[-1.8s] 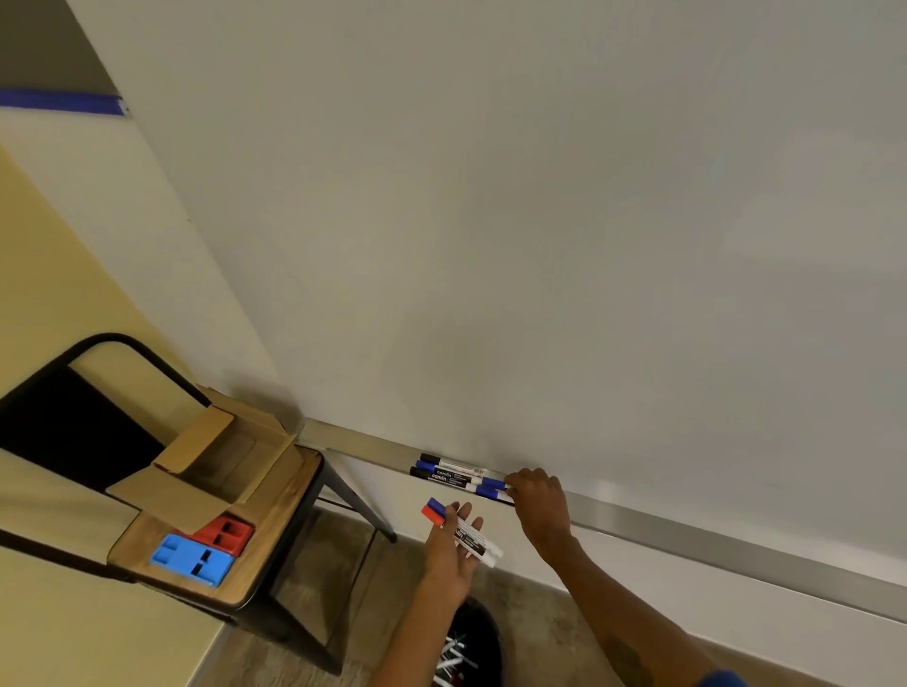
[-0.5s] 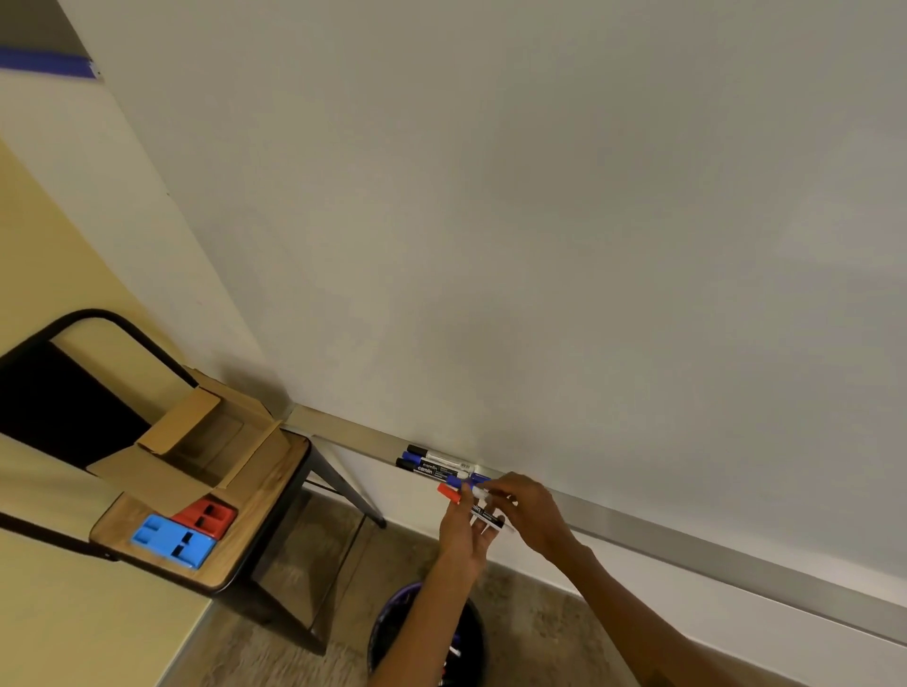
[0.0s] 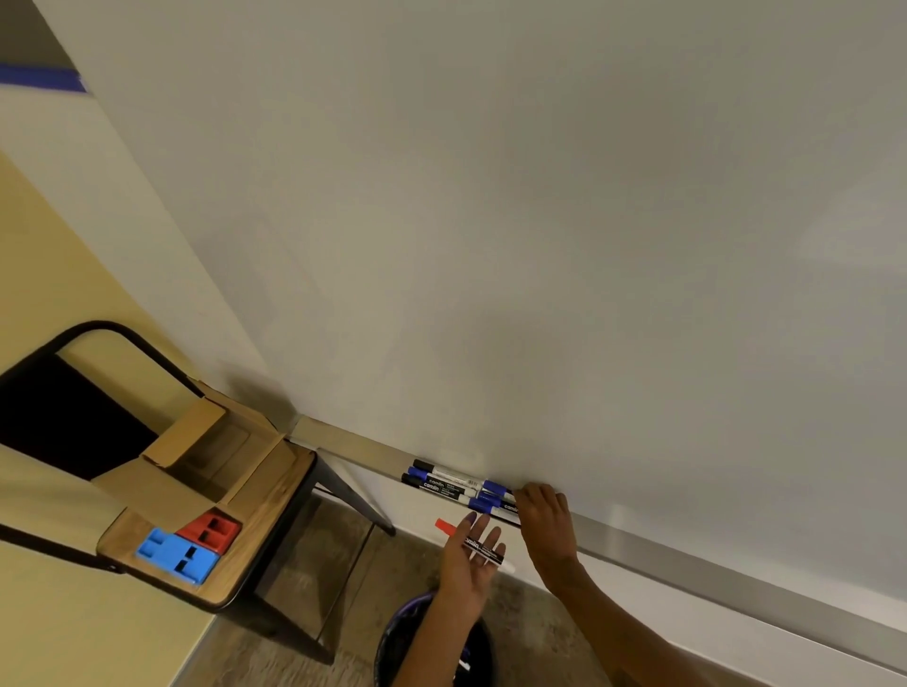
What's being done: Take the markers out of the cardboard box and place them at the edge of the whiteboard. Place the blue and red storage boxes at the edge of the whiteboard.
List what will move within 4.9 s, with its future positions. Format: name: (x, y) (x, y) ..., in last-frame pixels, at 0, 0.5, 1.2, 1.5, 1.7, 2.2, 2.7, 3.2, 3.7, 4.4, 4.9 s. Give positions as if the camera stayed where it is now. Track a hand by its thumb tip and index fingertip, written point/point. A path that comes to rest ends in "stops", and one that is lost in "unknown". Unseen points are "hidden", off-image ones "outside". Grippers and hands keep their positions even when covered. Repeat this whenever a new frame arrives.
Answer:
red-capped marker: (475, 547) (484, 532) (605, 550) (591, 547) (588, 547) (588, 546) (588, 546) (588, 548) (581, 543) stops
left hand: (473, 525)/(480, 518) (479, 509)/(489, 508) (529, 532)/(527, 525) (534, 531)/(530, 526) (524, 529)/(521, 524) (510, 534)/(510, 515) (500, 539)/(500, 520) (509, 541)/(510, 523) (484, 540)/(485, 523) (334, 586)/(319, 571) (198, 600)/(193, 592)
right hand: (525, 553)/(516, 515) (501, 520)/(496, 508) (614, 572)/(602, 549) (590, 560)/(585, 545) (589, 545)/(582, 537) (562, 524)/(557, 511) (570, 523)/(556, 525) (612, 554)/(603, 548) (549, 532)/(545, 523) (386, 562)/(377, 541) (241, 583)/(239, 566)

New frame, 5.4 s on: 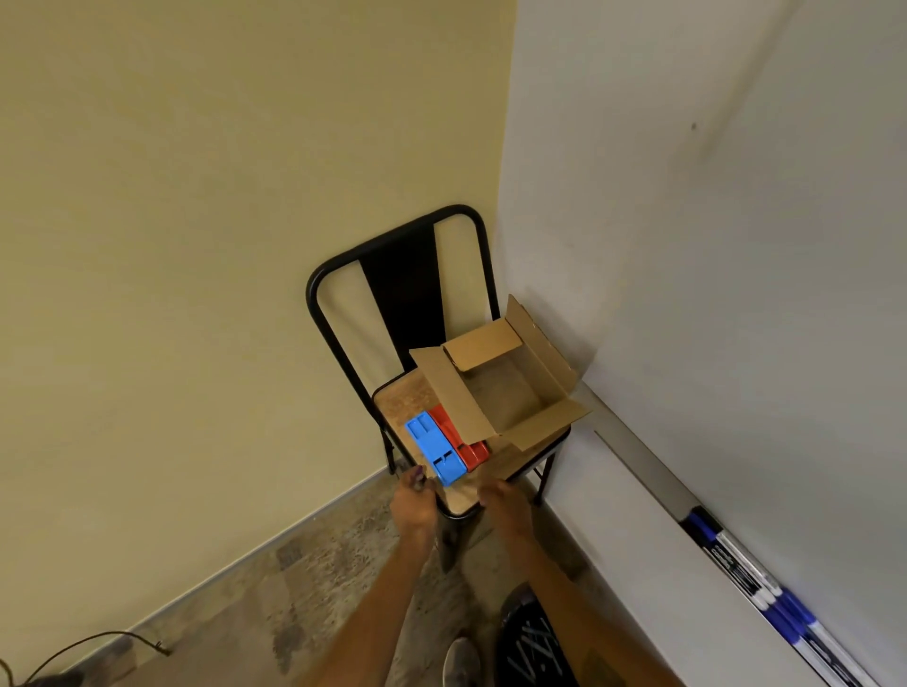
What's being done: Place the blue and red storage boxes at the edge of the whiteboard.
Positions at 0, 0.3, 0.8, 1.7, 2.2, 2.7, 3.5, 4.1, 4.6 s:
blue plastic storage box: (435, 448) (435, 448) (433, 448) (613, 636) outside outside outside outside outside
left hand: (430, 481)/(419, 471) (416, 450)/(399, 432) (414, 443)/(402, 423) (577, 618)/(577, 603) outside outside outside outside (517, 541)/(517, 531)
right hand: (484, 493)/(480, 494) (463, 495)/(458, 491) (459, 477)/(456, 475) (663, 677)/(650, 675) outside outside outside outside (587, 592)/(585, 572)

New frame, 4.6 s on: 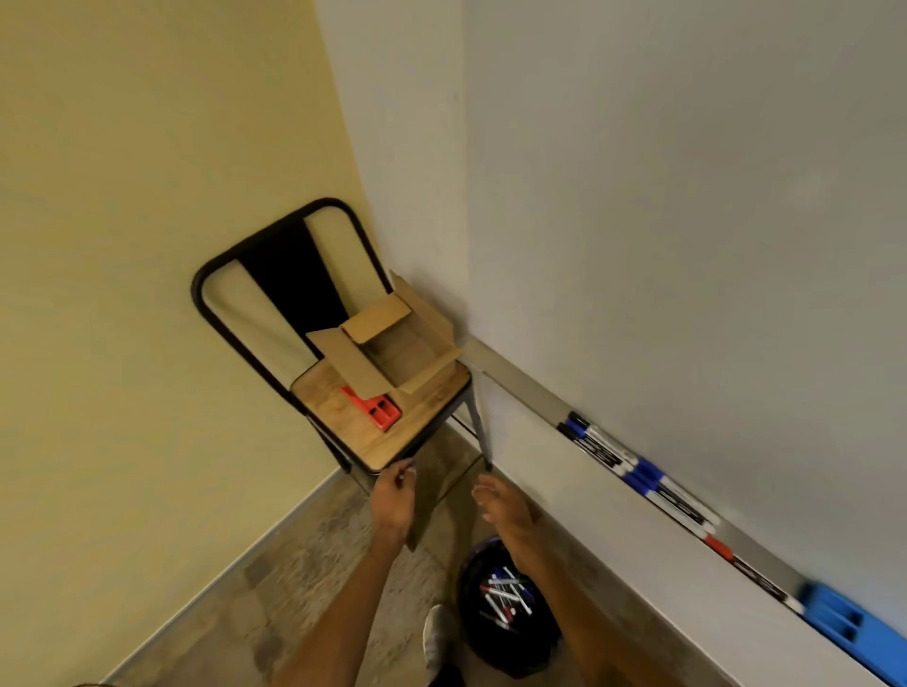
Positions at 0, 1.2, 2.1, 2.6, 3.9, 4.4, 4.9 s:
red plastic storage box: (373, 408) (364, 410) (559, 557) outside outside outside outside
left hand: (410, 468)/(413, 462) (336, 394)/(336, 389) (531, 551)/(531, 552) (772, 662)/(775, 649) outside outside outside
right hand: (473, 494)/(475, 482) (379, 416)/(376, 409) (595, 572)/(586, 574) outside outside outside outside

